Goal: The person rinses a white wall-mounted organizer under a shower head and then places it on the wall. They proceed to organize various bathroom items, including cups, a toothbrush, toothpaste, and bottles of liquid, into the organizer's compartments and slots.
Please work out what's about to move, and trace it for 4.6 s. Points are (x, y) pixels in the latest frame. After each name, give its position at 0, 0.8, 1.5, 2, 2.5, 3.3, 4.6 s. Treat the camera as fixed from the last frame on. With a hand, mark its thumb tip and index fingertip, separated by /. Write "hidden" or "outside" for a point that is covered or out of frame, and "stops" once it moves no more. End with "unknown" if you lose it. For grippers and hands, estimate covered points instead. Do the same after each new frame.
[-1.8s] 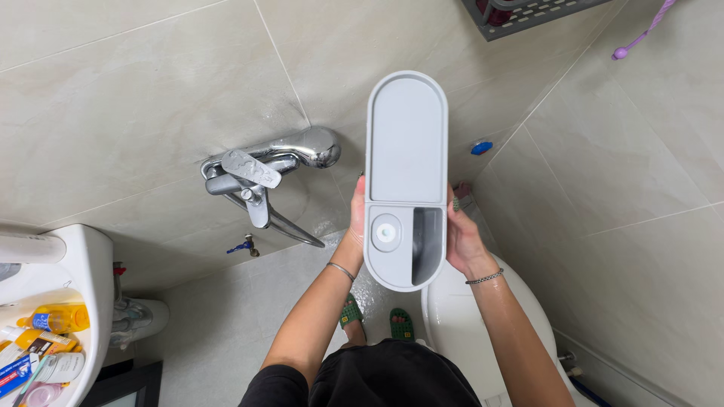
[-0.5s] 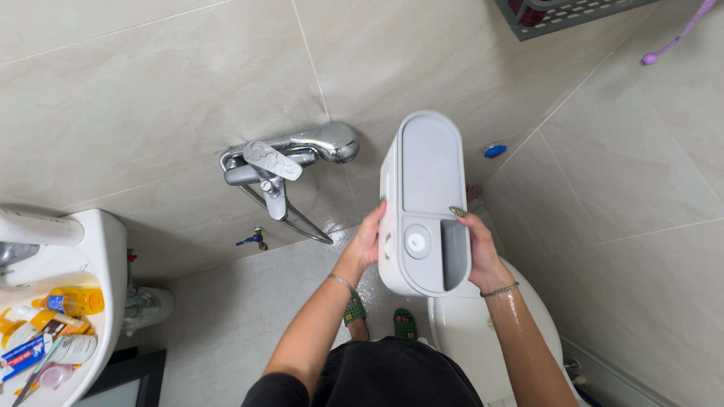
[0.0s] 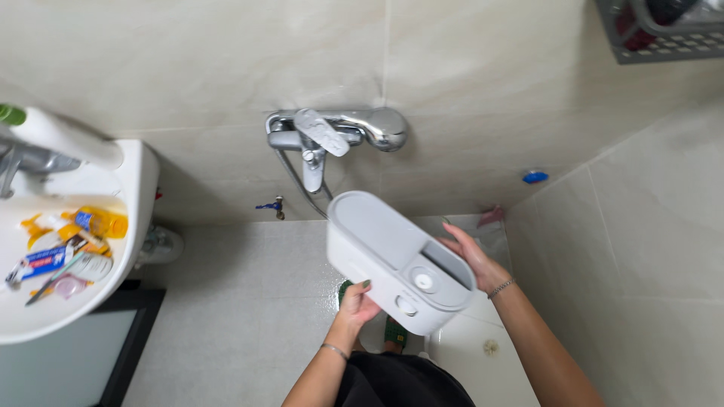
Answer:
white and grey bathroom organizer: (398, 262) (304, 264) (305, 246) (307, 243) (298, 243) (294, 244) (326, 249)
chrome shower faucet lever: (321, 132) (321, 132) (321, 132) (328, 165) (340, 158) stops
left hand: (372, 286)/(386, 269) (298, 296)/(300, 274) (294, 278)/(298, 255) (292, 276)/(297, 250) (290, 277)/(294, 251) (284, 274)/(295, 247) (310, 265)/(317, 264)
right hand: (448, 227)/(430, 243) (396, 159)/(379, 171) (339, 196)/(354, 209) (362, 182)/(358, 182) (361, 226)/(359, 229) (346, 232)/(339, 240) (380, 229)/(372, 231)

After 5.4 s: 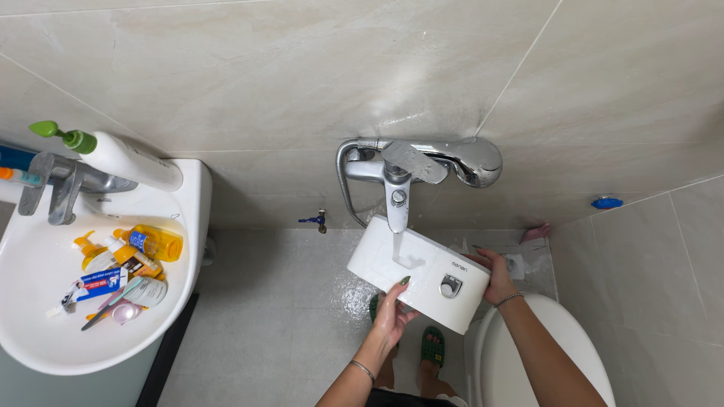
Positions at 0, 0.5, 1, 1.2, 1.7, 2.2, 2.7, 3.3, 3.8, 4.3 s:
white and grey bathroom organizer: (419, 274) (381, 267) (386, 280) (393, 287) (418, 311) (426, 318) (425, 317) (424, 357) (418, 387) (421, 355)
chrome shower faucet lever: (414, 162) (414, 162) (466, 204) (453, 210) (385, 252) stops
left hand: (405, 284)/(404, 281) (376, 283)/(367, 284) (376, 295)/(374, 291) (379, 301)/(383, 295) (402, 339)/(408, 323) (421, 371)/(413, 335) (412, 389)/(381, 311) outside/(425, 351) outside/(435, 385) outside
right hand: (480, 251)/(463, 256) (451, 251)/(431, 260) (464, 191)/(477, 185) (457, 214)/(456, 211) (511, 316)/(457, 336) (519, 323)/(473, 332) (443, 332)/(415, 334) (427, 330)/(387, 317) (421, 358)/(411, 332) (435, 333)/(423, 311)

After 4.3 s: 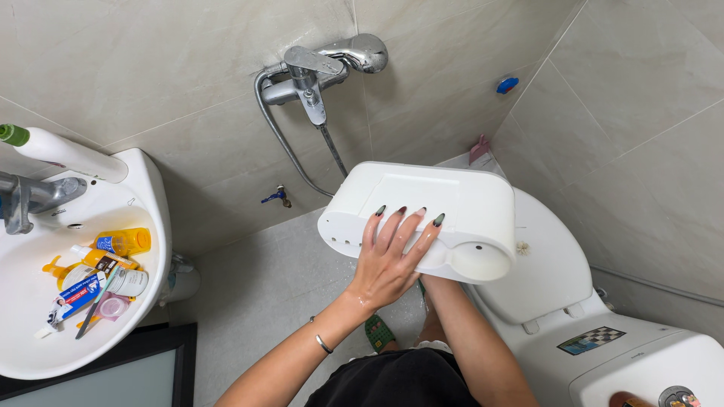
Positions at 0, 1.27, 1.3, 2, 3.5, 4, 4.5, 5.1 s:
white and grey bathroom organizer: (419, 220) (417, 222) (416, 223) (392, 208) (385, 232) (419, 235) (457, 248) (402, 265)
left hand: (421, 258)/(435, 225) (397, 259)/(392, 254) (394, 258)/(390, 254) (367, 242)/(331, 200) (361, 224)/(355, 221) (440, 238)/(371, 213) (445, 248)/(396, 247) (380, 301)/(394, 286)
right hand: (431, 214)/(414, 202) (461, 214)/(432, 204) (459, 214)/(430, 206) (430, 176)/(392, 178) (425, 201)/(400, 204) (456, 198)/(428, 203) (478, 205)/(452, 214) (414, 196)/(393, 219)

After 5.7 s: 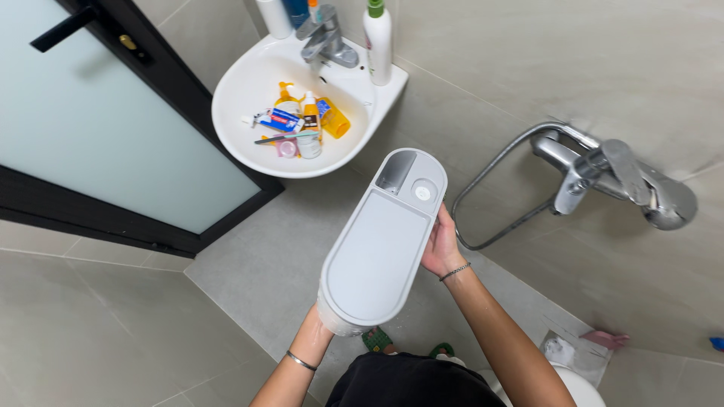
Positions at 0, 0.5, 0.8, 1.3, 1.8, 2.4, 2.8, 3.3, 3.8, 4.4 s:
white and grey bathroom organizer: (380, 241) (356, 210) (363, 172) (367, 140) (392, 126) (417, 138) (414, 137) (388, 138) (364, 123) (385, 123)
left hand: (345, 246)/(382, 251) (341, 222)/(380, 233) (334, 189)/(370, 197) (329, 174)/(306, 156) (373, 186)/(318, 132) (386, 197)/(404, 198) (381, 196)/(395, 197) (358, 191)/(313, 150) (305, 160)/(284, 105) (328, 114)/(343, 95)
right hand: (439, 197)/(405, 199) (416, 196)/(409, 161) (420, 147)/(415, 132) (413, 122)/(421, 111) (453, 99)/(423, 100) (436, 128)/(399, 134) (439, 117)/(398, 125) (452, 81)/(425, 84) (432, 104)/(415, 109) (435, 131)/(430, 112)

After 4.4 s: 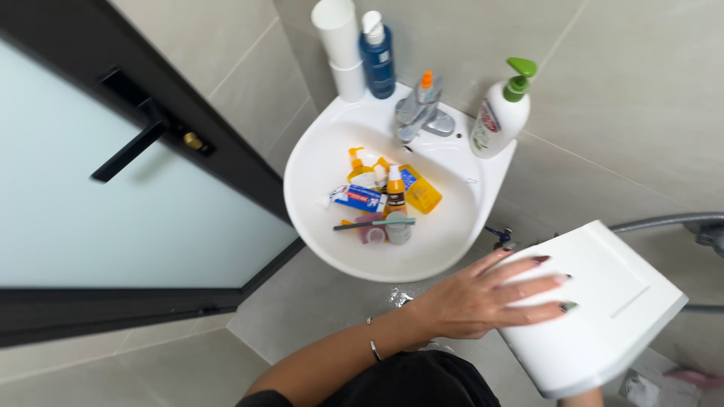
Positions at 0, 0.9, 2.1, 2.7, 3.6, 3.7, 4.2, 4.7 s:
white and grey bathroom organizer: (583, 308) (507, 315) (492, 359) outside outside outside outside outside
small white jar: (397, 228) (397, 228) (374, 201) (508, 273) (618, 319) (588, 318) (503, 335) (535, 336)
chrome shower faucet lever: outside outside outside outside (657, 271) (616, 264) stops
left hand: (512, 311)/(560, 311) (382, 218)/(388, 204) (375, 196)/(387, 179) (566, 264)/(590, 279) outside (699, 332)/(711, 332) (554, 334)/(543, 331) (593, 334)/(589, 339)
right hand: (646, 305)/(606, 256) (532, 305)/(518, 264) (552, 337)/(541, 290) outside/(649, 404) outside outside outside outside

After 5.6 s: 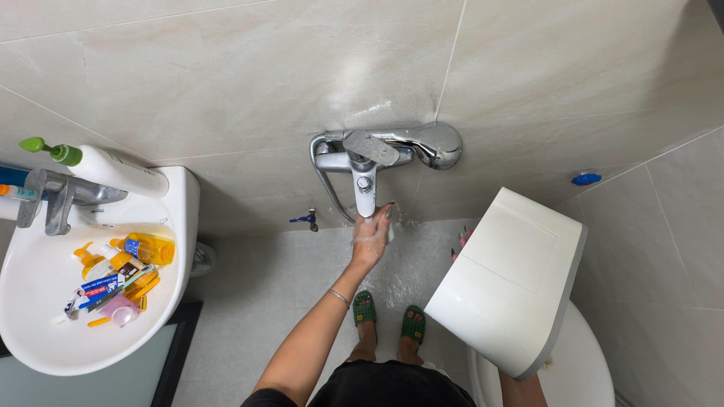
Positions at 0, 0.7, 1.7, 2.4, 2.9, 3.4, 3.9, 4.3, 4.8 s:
white and grey bathroom organizer: (508, 282) (514, 279) (463, 296) (285, 235) (223, 198) (176, 210) (187, 238) (185, 224) (113, 215)
small white jar: (382, 232) (354, 235) (374, 280) (174, 285) (142, 249) (150, 241) hidden hidden hidden
left hand: (386, 217)/(386, 209) (365, 229)/(361, 226) (390, 278)/(377, 266) (192, 285)/(157, 266) (156, 254)/(136, 234) (160, 250)/(146, 227) (163, 248)/(167, 235) (151, 252)/(151, 231) (90, 286)/(15, 222)
right hand: (522, 260)/(483, 237) (527, 254)/(485, 234) (492, 266)/(487, 259) (284, 212)/(302, 192) (217, 166)/(230, 161) (172, 187)/(198, 180) (199, 228)/(206, 218) (203, 218)/(203, 208) (155, 197)/(169, 185)

